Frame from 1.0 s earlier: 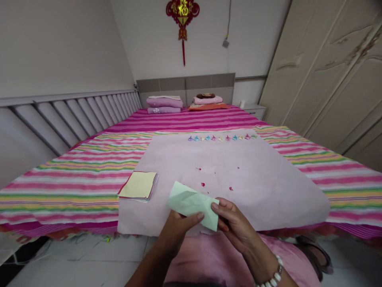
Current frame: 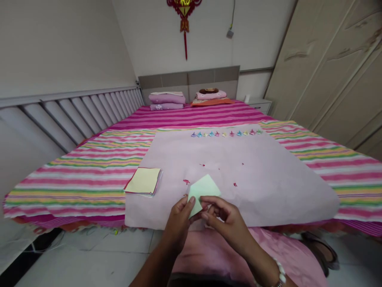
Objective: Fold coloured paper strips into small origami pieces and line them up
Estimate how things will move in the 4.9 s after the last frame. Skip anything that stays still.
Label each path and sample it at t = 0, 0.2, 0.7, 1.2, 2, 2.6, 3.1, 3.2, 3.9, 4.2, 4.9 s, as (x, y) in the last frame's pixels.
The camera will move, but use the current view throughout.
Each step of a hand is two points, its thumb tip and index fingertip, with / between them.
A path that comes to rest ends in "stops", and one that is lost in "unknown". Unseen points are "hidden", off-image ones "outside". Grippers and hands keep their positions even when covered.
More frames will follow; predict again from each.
light green origami paper: (203, 192) (204, 198) (205, 199) (207, 219) (205, 226) (205, 231) (211, 228) (208, 227) (199, 198) (202, 201) (202, 199)
left hand: (197, 197)/(203, 198) (196, 198)/(201, 206) (195, 198)/(196, 190) (198, 201)/(196, 190) (206, 212)/(211, 215) (203, 211)/(206, 202) (207, 212)/(211, 209) (209, 213)/(209, 205) (191, 190)/(196, 194) (193, 194)/(199, 199) (198, 202)/(198, 207)
right hand: (204, 212)/(201, 199) (220, 194)/(222, 182) (214, 200)/(215, 186) (209, 209)/(209, 208) (212, 202)/(214, 204) (214, 206)/(212, 202) (216, 202)/(211, 190) (212, 206)/(210, 189) (210, 225)/(209, 191) (205, 214)/(205, 210) (209, 208)/(214, 207)

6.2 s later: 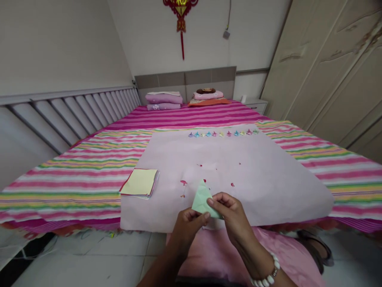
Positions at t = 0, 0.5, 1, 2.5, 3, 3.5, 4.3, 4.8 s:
light green origami paper: (203, 201) (202, 202) (198, 200) (207, 212) (201, 204) (203, 209) (204, 207) (203, 217)
left hand: (211, 212)/(210, 219) (226, 226)/(221, 229) (195, 200)/(197, 203) (201, 204)/(202, 199) (206, 206)/(208, 199) (202, 208)/(203, 195) (198, 212)/(204, 201) (203, 209)/(200, 206)
right hand: (207, 200)/(211, 205) (205, 198)/(209, 204) (205, 202)/(206, 206) (205, 211)/(203, 206) (207, 208)/(199, 201) (209, 208)/(202, 202) (212, 201)/(210, 194) (203, 216)/(208, 215)

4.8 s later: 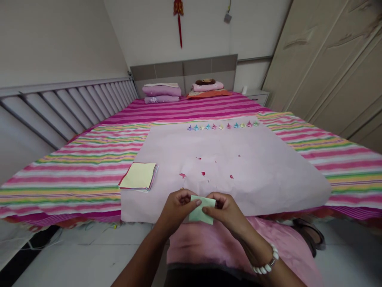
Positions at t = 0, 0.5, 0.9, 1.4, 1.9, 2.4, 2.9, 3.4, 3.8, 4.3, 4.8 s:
light green origami paper: (202, 209) (204, 193) (206, 194) (206, 201) (202, 197) (202, 199) (201, 196) (199, 199) (198, 199) (200, 200) (201, 201)
left hand: (201, 201)/(198, 198) (198, 197)/(196, 204) (203, 206)/(201, 213) (201, 213)/(195, 187) (199, 197)/(196, 203) (199, 203)/(197, 187) (196, 203)/(194, 190) (197, 206)/(192, 194) (194, 207)/(193, 202) (196, 209)/(200, 203) (201, 205)/(199, 196)
right hand: (201, 208)/(206, 207) (206, 197)/(204, 192) (207, 195)/(207, 198) (208, 204)/(207, 204) (207, 200)/(210, 204) (206, 205)/(208, 206) (206, 203)/(208, 204) (203, 206)/(207, 207) (204, 202)/(205, 202) (205, 202)/(206, 202) (202, 204)/(205, 204)

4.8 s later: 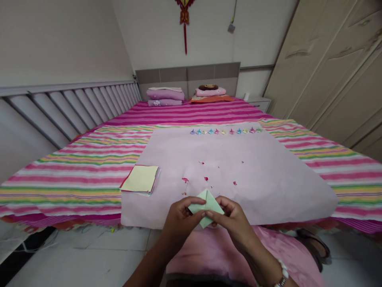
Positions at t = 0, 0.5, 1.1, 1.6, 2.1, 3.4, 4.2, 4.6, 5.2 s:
light green origami paper: (206, 207) (209, 205) (209, 207) (208, 235) (210, 215) (205, 213) (208, 211) (213, 209) (213, 215)
left hand: (206, 211)/(203, 202) (210, 211)/(202, 193) (199, 197)/(196, 210) (207, 209)/(201, 220) (204, 218)/(205, 210) (201, 209)/(203, 210) (214, 211)/(209, 210) (209, 207)/(203, 216) (207, 213)/(205, 220)
right hand: (208, 211)/(210, 211) (207, 206)/(206, 208) (209, 205)/(205, 207) (208, 218)/(211, 215) (213, 206)/(213, 198) (209, 212)/(205, 210) (212, 207)/(215, 214) (220, 198)/(220, 210) (217, 204)/(217, 212)

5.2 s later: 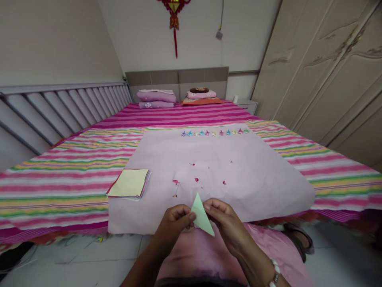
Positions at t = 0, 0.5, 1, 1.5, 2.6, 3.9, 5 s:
light green origami paper: (201, 215) (200, 218) (200, 222) (200, 228) (199, 222) (200, 211) (197, 209)
left hand: (196, 213)/(193, 221) (195, 215)/(193, 221) (195, 216)/(195, 225) (196, 220)/(201, 228) (195, 216)/(196, 225) (198, 217)/(197, 213) (192, 205)/(194, 200)
right hand: (204, 204)/(205, 212) (202, 209)/(201, 209) (202, 211)/(199, 207) (201, 216)/(194, 207) (201, 215)/(196, 209) (200, 213)/(201, 219) (202, 210)/(198, 213)

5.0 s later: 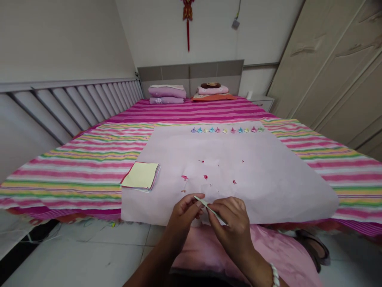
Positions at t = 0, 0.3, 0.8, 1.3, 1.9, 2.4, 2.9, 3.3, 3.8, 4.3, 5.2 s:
light green origami paper: (207, 206) (204, 205) (200, 205) (200, 207) (200, 206) (200, 206) (198, 206) (199, 206) (198, 207) (197, 209) (197, 206)
left hand: (202, 202)/(204, 196) (200, 203)/(203, 197) (201, 205)/(202, 198) (197, 213)/(200, 201) (199, 208)/(201, 199) (198, 206)/(201, 199) (198, 208)/(200, 199) (198, 208)/(201, 199) (197, 207)/(200, 201) (196, 212)/(199, 202) (196, 207)/(199, 200)
right hand: (212, 207)/(208, 210) (211, 208)/(206, 210) (209, 209)/(203, 210) (207, 211)/(202, 212) (210, 211)/(202, 211) (210, 211)/(202, 211) (208, 211)/(201, 212) stops

